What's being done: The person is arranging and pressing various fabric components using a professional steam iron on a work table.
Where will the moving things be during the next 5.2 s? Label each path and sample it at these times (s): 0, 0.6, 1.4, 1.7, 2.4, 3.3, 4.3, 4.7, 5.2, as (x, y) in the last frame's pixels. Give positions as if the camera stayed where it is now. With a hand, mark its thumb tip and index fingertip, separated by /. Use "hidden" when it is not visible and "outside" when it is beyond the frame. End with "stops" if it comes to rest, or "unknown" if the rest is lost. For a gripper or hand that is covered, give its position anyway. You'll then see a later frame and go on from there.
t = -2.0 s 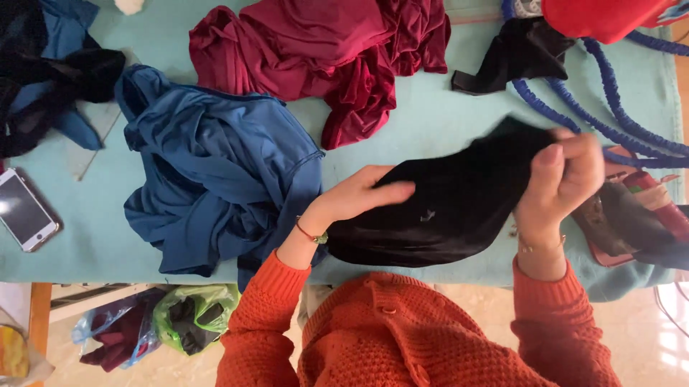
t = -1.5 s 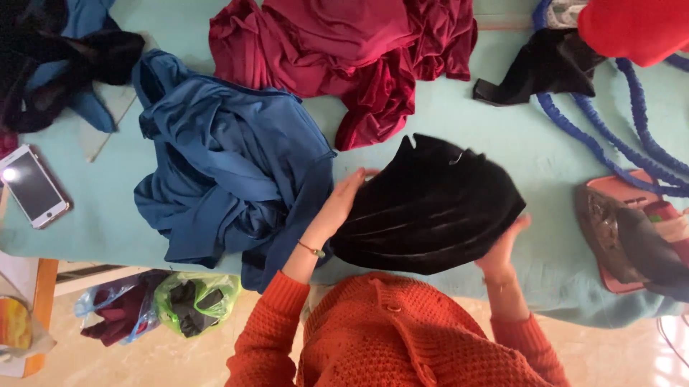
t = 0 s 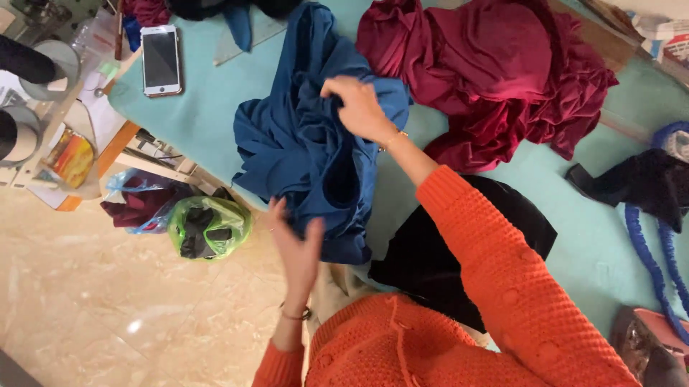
blue velvet garment: (318, 140) (332, 147) (430, 49) (479, 73) (482, 104) (494, 108) (502, 106) (493, 107) (481, 108)
left hand: (319, 221)/(282, 200) (337, 217)/(291, 188) (478, 21)/outside (554, 90)/(616, 31) (477, 173)/(476, 172) (466, 182)/(466, 192) (545, 180)/(544, 172) (508, 180)/(515, 182) (476, 187)/(476, 189)
right hand: (344, 111)/(321, 96) (445, 213)/(420, 181) (578, 147)/(599, 124) outside (583, 205)/(583, 193) (620, 254)/(643, 235) (618, 246)/(631, 232) (573, 249)/(608, 236) (549, 272)/(586, 246)

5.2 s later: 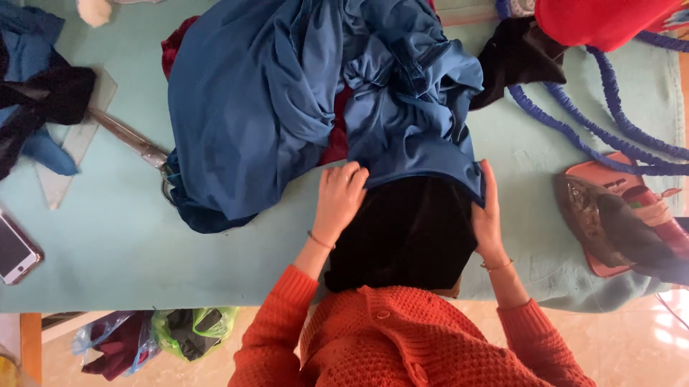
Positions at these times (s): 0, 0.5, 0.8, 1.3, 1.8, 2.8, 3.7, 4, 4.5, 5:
black velvet-covered pressing pad: (407, 226) (407, 226) (407, 226) (407, 226) (407, 226) (407, 226) (407, 226) (415, 244) (418, 235) (435, 226)
blue velvet garment: (318, 102) (319, 102) (320, 102) (327, 103) (329, 104) (326, 107) (329, 115) (329, 115) (324, 101) (323, 91)
left hand: (364, 175)/(367, 175) (406, 159)/(406, 166) (426, 161)/(421, 175) (386, 171)/(393, 173) (362, 188)/(376, 185) (384, 159)/(376, 159) (426, 269)/(424, 265) (361, 197)/(365, 185) (367, 172)/(378, 164) (410, 161)/(399, 143)
right hand: (475, 202)/(488, 162) (471, 207)/(471, 169) (456, 176)/(458, 153) (490, 197)/(482, 182) (473, 232)/(469, 205) (494, 146)/(492, 152) (479, 232)/(485, 222) (451, 231)/(448, 223) (470, 233)/(448, 231) (469, 222)/(447, 222)

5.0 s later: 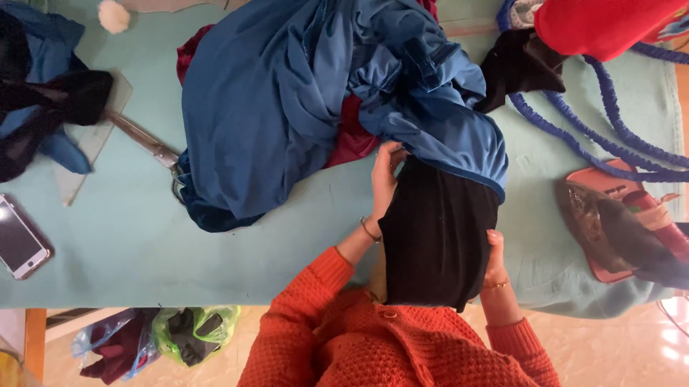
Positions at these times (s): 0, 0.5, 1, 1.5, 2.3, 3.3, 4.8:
black velvet-covered pressing pad: (439, 228) (433, 221) (423, 238) (417, 243) (415, 234) (422, 240) (411, 232)
blue velvet garment: (332, 97) (330, 100) (333, 107) (338, 109) (336, 112) (344, 113) (339, 121)
left hand: (415, 164)/(404, 147) (398, 157)/(390, 154) (366, 209)/(360, 198) (376, 221)/(361, 214) (385, 124)/(378, 131) (415, 205)/(386, 159) (451, 153)/(442, 147)
right hand: (472, 226)/(450, 227) (465, 223)/(448, 225) (474, 226)/(459, 229) (458, 225)/(457, 223) (501, 149)/(502, 151) (462, 223)/(463, 206) (471, 222)/(471, 217)

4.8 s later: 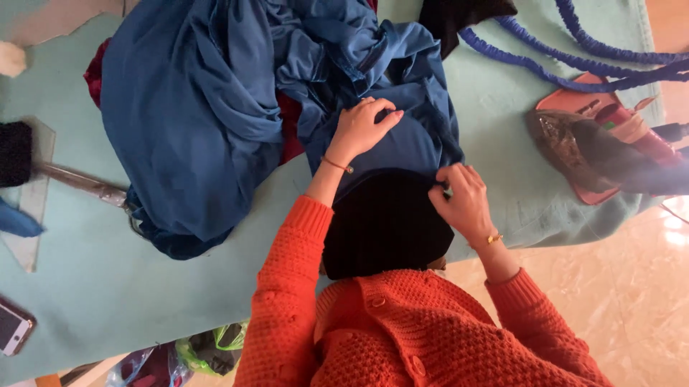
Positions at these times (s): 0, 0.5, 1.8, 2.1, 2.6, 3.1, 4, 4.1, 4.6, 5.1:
black velvet-covered pressing pad: (385, 220) (385, 220) (385, 220) (385, 220) (385, 220) (385, 220) (385, 220) (385, 220) (354, 232) (369, 227)
left hand: (402, 117)/(394, 111) (350, 167)/(326, 145) (338, 183)/(330, 183) (338, 189)/(335, 187) (343, 174)/(337, 150) (338, 191)/(327, 178) (380, 210)/(368, 175) (368, 206)/(362, 180) (306, 209)/(305, 198) (311, 202)/(311, 196)
right hand: (440, 184)/(438, 180) (434, 178)/(432, 177) (347, 217)/(341, 192) (343, 210)/(341, 193) (366, 197)/(370, 166) (402, 192)/(404, 167) (407, 205)/(408, 173) (417, 199)/(414, 171) (406, 231)/(406, 206) (436, 204)/(430, 215)

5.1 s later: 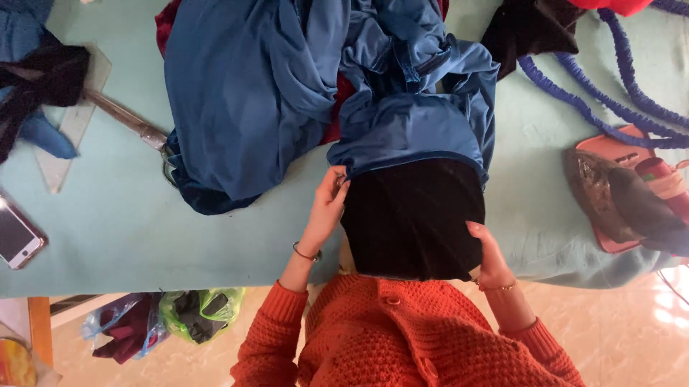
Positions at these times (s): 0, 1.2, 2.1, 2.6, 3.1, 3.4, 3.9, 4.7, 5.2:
black velvet-covered pressing pad: (413, 215) (437, 195) (458, 229) (442, 221) (411, 207) (410, 198) (436, 215) (549, 282) (512, 286)
blue velvet garment: (328, 91) (328, 93) (344, 100) (337, 95) (340, 90) (326, 88) (326, 88) (357, 97) (370, 101)
left hand: (346, 185)/(348, 180) (368, 223)/(365, 221) (375, 265)/(350, 232) (370, 252)/(349, 218) (365, 248)/(342, 221) (373, 231)/(349, 215) (398, 265)/(393, 227) unknown
right hand: (463, 217)/(453, 227) (517, 200)/(484, 199) (533, 205)/(534, 200) (499, 101)/(474, 121) (548, 82)/(538, 110) (486, 163)/(489, 152) (475, 216)/(466, 220) (518, 271)/(504, 270) (510, 280)/(500, 266)

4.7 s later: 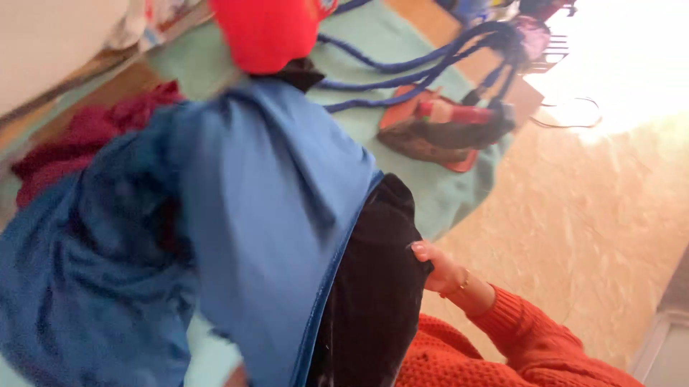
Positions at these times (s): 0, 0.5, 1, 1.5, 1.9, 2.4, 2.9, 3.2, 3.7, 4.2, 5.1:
black velvet-covered pressing pad: (371, 285) (390, 286) (306, 318) (243, 300) (237, 317) (237, 317) (237, 317) (237, 317) (265, 328) (255, 309) (320, 281)
blue velvet garment: (207, 230) (227, 218) (177, 210) (178, 201) (185, 204) (185, 211) (194, 212) (205, 215) (184, 223) (173, 221) (193, 231)
right hand: (417, 251)/(409, 258) (430, 254)/(416, 249) (387, 251)/(372, 248) (331, 261)/(328, 256) (336, 214)/(329, 216) (326, 221)/(317, 214) (362, 240)/(353, 226) (361, 235)/(355, 235) (359, 257)/(364, 264) (344, 240)/(342, 241) (344, 242)/(346, 218)

